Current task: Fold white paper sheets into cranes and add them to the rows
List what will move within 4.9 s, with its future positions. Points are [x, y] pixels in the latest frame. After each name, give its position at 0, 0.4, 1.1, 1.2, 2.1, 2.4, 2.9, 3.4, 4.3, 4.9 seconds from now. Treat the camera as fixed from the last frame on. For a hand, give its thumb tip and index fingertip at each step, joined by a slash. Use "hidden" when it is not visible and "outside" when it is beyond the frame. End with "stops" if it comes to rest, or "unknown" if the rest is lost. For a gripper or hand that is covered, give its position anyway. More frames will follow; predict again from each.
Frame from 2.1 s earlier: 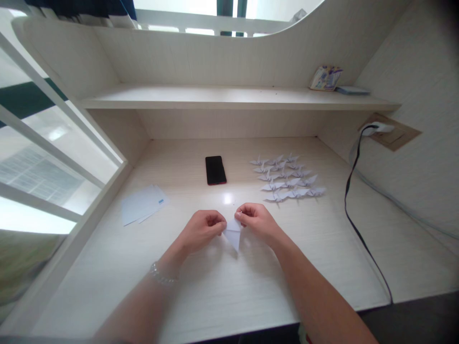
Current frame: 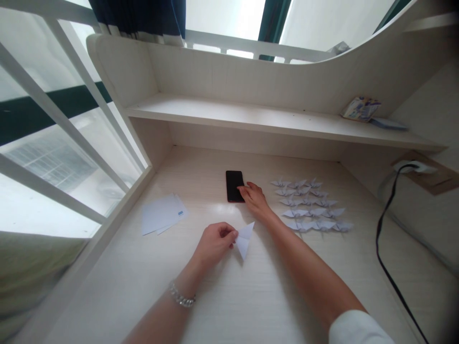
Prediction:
white folded origami paper: [245, 240] [244, 240] [243, 232] [244, 230] [246, 250] [246, 249] [245, 246] [250, 247] [251, 237] [251, 233]
left hand: [238, 233]/[237, 238] [238, 233]/[238, 238] [239, 228]/[237, 232] [239, 227]/[237, 230] [245, 238]/[245, 241] [244, 235]/[242, 239] [243, 230]/[244, 234] [247, 237]/[243, 231] [255, 245]/[254, 245] [252, 239]/[254, 234]
right hand: [242, 190]/[239, 188] [242, 188]/[239, 186] [245, 188]/[241, 186] [243, 189]/[240, 187] [252, 241]/[249, 244] [258, 248]/[256, 252] [257, 244]/[257, 249] [262, 235]/[261, 228] [259, 243]/[255, 243] [263, 246]/[254, 241]

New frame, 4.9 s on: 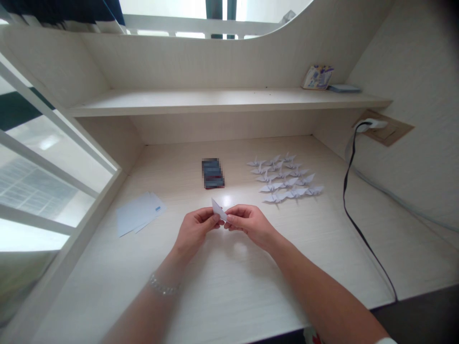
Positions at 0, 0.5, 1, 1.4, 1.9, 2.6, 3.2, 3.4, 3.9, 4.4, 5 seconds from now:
white folded origami paper: [219, 211] [220, 214] [223, 212] [233, 216] [233, 227] [233, 227] [222, 208] [223, 210] [222, 211] [224, 212] [224, 215]
left hand: [221, 216]/[225, 212] [221, 216]/[220, 206] [223, 218]/[222, 204] [220, 215]/[223, 205] [225, 221]/[226, 215] [225, 224]/[224, 220] [213, 210]/[213, 208] [217, 212]/[217, 211] [220, 215]/[216, 208] [224, 218]/[220, 205] [223, 217]/[219, 210]
right hand: [228, 219]/[223, 217] [226, 219]/[225, 216] [229, 216]/[224, 207] [237, 215]/[230, 210] [228, 221]/[227, 215] [228, 224]/[227, 215] [230, 213]/[232, 201] [233, 209]/[236, 198] [229, 214]/[231, 202] [232, 212]/[229, 204] [231, 214]/[226, 208]

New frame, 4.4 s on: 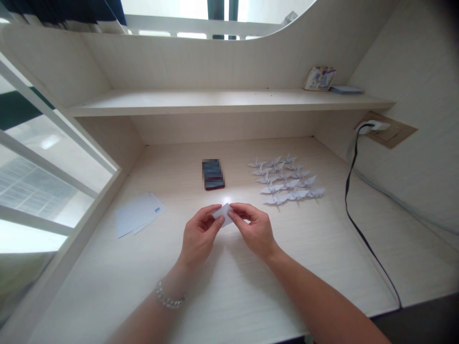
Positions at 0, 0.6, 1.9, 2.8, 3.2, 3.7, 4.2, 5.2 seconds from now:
white folded origami paper: [224, 214] [224, 217] [226, 224] stops
left hand: [224, 220]/[220, 207] [223, 219]/[219, 212] [226, 222]/[225, 216] [226, 223]/[224, 214] [225, 223]/[223, 214] [225, 223]/[224, 215] [224, 223]/[225, 217] [225, 224]/[225, 219]
right hand: [232, 214]/[230, 206] [231, 217]/[227, 210] [229, 217]/[227, 217] [228, 217]/[226, 216] [228, 218]/[225, 214] [228, 218]/[224, 212] [228, 219]/[225, 212] [227, 220]/[227, 218]

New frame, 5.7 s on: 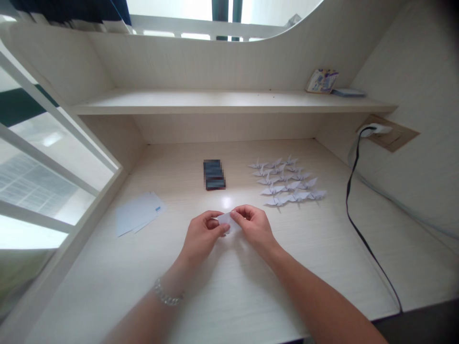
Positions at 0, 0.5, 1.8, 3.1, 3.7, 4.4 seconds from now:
white folded origami paper: [229, 223] [229, 223] [224, 217] [220, 214] stops
left hand: [230, 225]/[225, 216] [225, 219]/[222, 225] [224, 219]/[225, 218] [219, 213]/[219, 215] stops
right hand: [233, 214]/[231, 215] [232, 212]/[231, 214] [224, 225]/[225, 220] [222, 221]/[224, 230] [223, 218]/[224, 233] [221, 224]/[222, 230]

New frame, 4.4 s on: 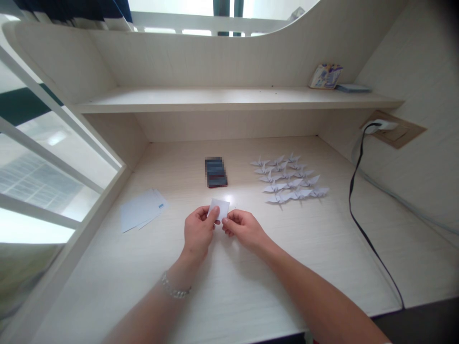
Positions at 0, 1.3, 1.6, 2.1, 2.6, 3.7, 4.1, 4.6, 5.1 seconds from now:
white folded origami paper: [220, 209] [228, 211] [227, 214] [226, 215] [226, 215] [224, 215] [228, 221] [226, 222] [226, 225]
left hand: [218, 209]/[218, 211] [222, 210]/[225, 208] [224, 210]/[226, 214] [222, 211]/[226, 213] [223, 212]/[227, 214] [222, 213]/[221, 209] [228, 218]/[225, 214] [224, 217]/[221, 214] [224, 220]/[225, 219]
right hand: [223, 220]/[224, 226] [234, 210]/[231, 205] [235, 210]/[232, 210] [233, 212]/[229, 211] [233, 214]/[229, 212] [231, 216]/[231, 220] [231, 215]/[233, 219] [231, 217]/[230, 214] [229, 221]/[229, 222]

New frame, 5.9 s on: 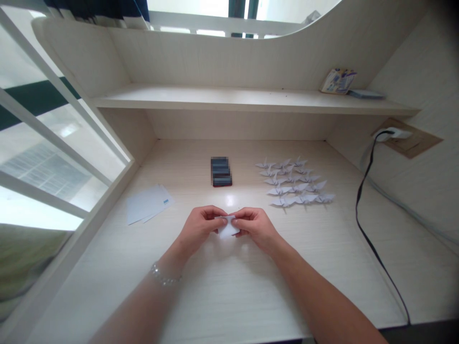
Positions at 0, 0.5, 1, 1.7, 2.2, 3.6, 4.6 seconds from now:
left hand: [227, 222]/[229, 218] [225, 223]/[227, 221] [229, 226]/[229, 223] [225, 217]/[227, 212] [225, 213]/[226, 206] [227, 215]/[224, 207] [227, 216]/[222, 208]

